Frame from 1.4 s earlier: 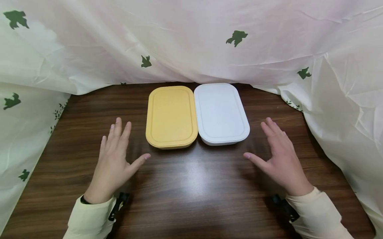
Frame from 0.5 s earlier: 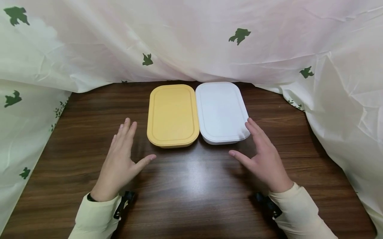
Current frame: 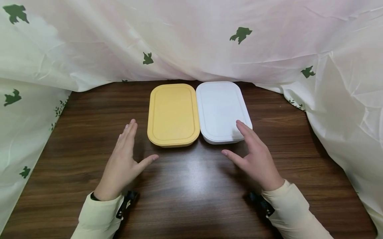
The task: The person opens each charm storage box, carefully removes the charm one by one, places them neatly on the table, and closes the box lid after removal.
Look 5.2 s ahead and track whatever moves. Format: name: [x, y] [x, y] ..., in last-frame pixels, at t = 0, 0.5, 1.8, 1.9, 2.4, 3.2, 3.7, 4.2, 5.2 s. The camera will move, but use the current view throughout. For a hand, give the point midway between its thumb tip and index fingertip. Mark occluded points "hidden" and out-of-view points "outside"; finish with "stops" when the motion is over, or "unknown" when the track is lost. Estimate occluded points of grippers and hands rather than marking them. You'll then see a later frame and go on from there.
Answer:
left hand: [148, 141] [152, 141] [159, 139] [160, 139] [165, 140] [169, 144] stops
right hand: [233, 138] [225, 138] [203, 138] [202, 139] [197, 139] [193, 141] stops

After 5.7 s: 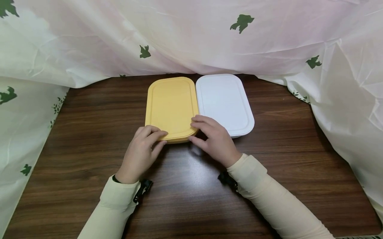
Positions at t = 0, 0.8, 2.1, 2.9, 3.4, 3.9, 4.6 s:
yellow box lid: [172, 108] [171, 106] [163, 105] [156, 105] [151, 104] [147, 104] [128, 106]
left hand: [169, 139] [167, 138] [164, 139] [154, 138] [150, 138] [145, 137] [128, 136]
right hand: [193, 132] [197, 118] [186, 114] [172, 115] [165, 117] [157, 131] [172, 132]

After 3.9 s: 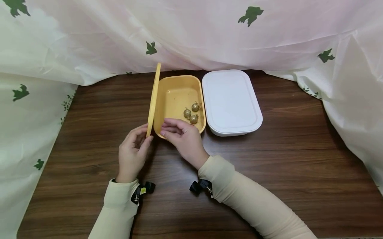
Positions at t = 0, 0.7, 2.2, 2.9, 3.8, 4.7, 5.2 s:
yellow box lid: [154, 100] [134, 102] [129, 113] [137, 114] stops
left hand: [151, 133] [135, 133] [127, 135] [133, 143] [137, 142] [154, 133] [162, 132]
right hand: [163, 127] [179, 129] [192, 136] [192, 136] [193, 136] [206, 128] [212, 125]

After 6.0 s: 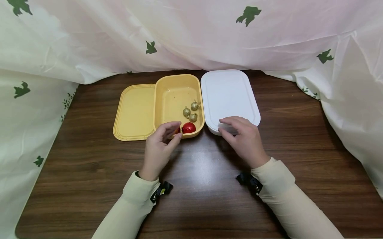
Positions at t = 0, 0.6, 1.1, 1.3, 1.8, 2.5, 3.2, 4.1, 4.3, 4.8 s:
left hand: [183, 130] [199, 128] [211, 128] [214, 128] [220, 128] [223, 130] [224, 130] [228, 126] [229, 126] [227, 121]
right hand: [223, 126] [237, 126] [245, 127] [248, 126] [249, 128] [245, 130] [246, 130] [240, 127] stops

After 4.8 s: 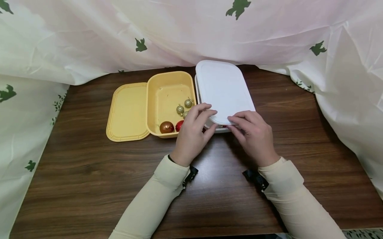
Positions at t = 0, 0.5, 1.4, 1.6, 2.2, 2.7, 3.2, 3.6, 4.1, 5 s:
white box lid: [224, 92] [228, 89] [238, 80] [249, 77] [261, 80] [262, 85] [264, 86] [268, 88] [270, 91] [267, 99]
left hand: [219, 119] [217, 126] [216, 128] unknown
right hand: [232, 122] [238, 119] [253, 112] [262, 109] [275, 108] [276, 112] [281, 112] [292, 110] [294, 112] [295, 123]

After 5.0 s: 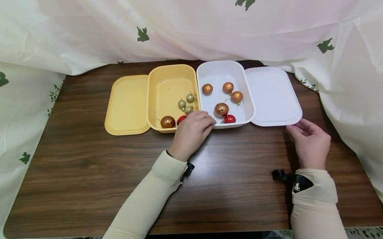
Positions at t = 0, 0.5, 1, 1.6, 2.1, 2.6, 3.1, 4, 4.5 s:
left hand: [218, 124] [217, 125] [216, 121] [194, 118] [164, 110] [151, 108] stops
right hand: [298, 122] [299, 123] [292, 119] [275, 122] [253, 122] [235, 120] [216, 116] [191, 114] [176, 115]

